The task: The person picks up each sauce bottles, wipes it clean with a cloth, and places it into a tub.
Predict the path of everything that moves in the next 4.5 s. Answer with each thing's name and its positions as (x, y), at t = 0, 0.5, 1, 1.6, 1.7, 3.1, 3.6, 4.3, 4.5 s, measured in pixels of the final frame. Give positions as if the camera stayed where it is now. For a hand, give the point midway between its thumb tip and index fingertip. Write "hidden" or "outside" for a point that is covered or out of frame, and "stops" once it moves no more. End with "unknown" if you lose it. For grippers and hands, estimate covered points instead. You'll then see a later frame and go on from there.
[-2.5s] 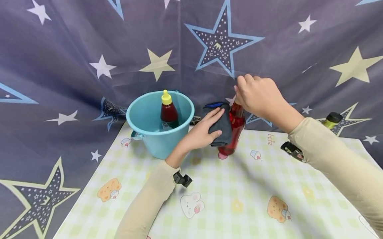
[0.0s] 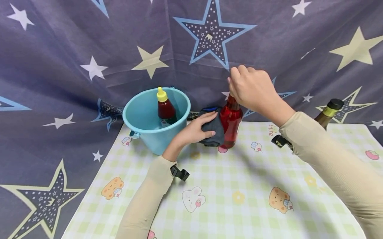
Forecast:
dark gray cloth with blue trim: (213, 127) (212, 125) (213, 126) (212, 126) (212, 127) (210, 136) (210, 137) (207, 139) (207, 138)

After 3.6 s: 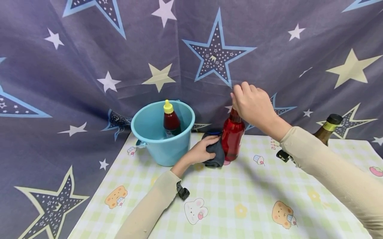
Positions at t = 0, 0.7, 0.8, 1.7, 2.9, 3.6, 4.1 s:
dark gray cloth with blue trim: (214, 149) (211, 152) (210, 151) (214, 148) (216, 125) (216, 105) (226, 108)
left hand: (213, 145) (209, 148) (208, 145) (213, 140) (214, 123) (212, 101) (225, 103)

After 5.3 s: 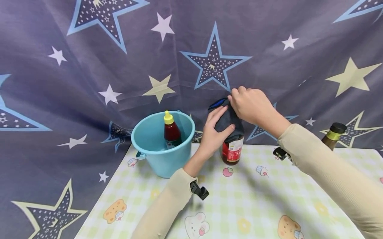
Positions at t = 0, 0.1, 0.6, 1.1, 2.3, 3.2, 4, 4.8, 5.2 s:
red glass sauce bottle: (233, 143) (233, 143) (233, 143) (233, 142) (233, 145) (236, 142) (237, 138) stops
dark gray cloth with blue trim: (227, 121) (227, 120) (227, 120) hidden hidden (224, 127) (221, 130) (219, 134) (218, 136)

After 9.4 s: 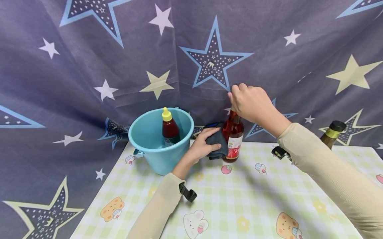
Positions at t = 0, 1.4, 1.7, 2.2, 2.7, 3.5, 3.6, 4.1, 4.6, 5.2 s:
dark gray cloth with blue trim: (215, 141) (216, 141) (216, 142) (216, 142) (215, 145) (213, 153) (213, 153) (210, 140) (219, 121) (223, 123)
left hand: (216, 136) (216, 136) (215, 137) (215, 137) (215, 140) (214, 148) (214, 148) (214, 136) (218, 118) (226, 124)

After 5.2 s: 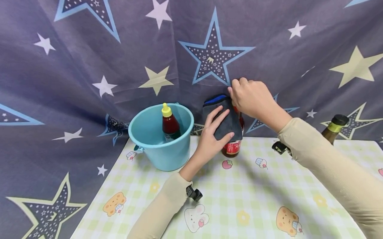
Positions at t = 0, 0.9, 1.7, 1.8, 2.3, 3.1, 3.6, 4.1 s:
red glass sauce bottle: (239, 135) (239, 132) (235, 129) stops
dark gray cloth with blue trim: (223, 120) (221, 123) (217, 127) (217, 128) (215, 133) (213, 140) (212, 145) (211, 149)
left hand: (226, 122) (224, 125) (220, 127) unknown

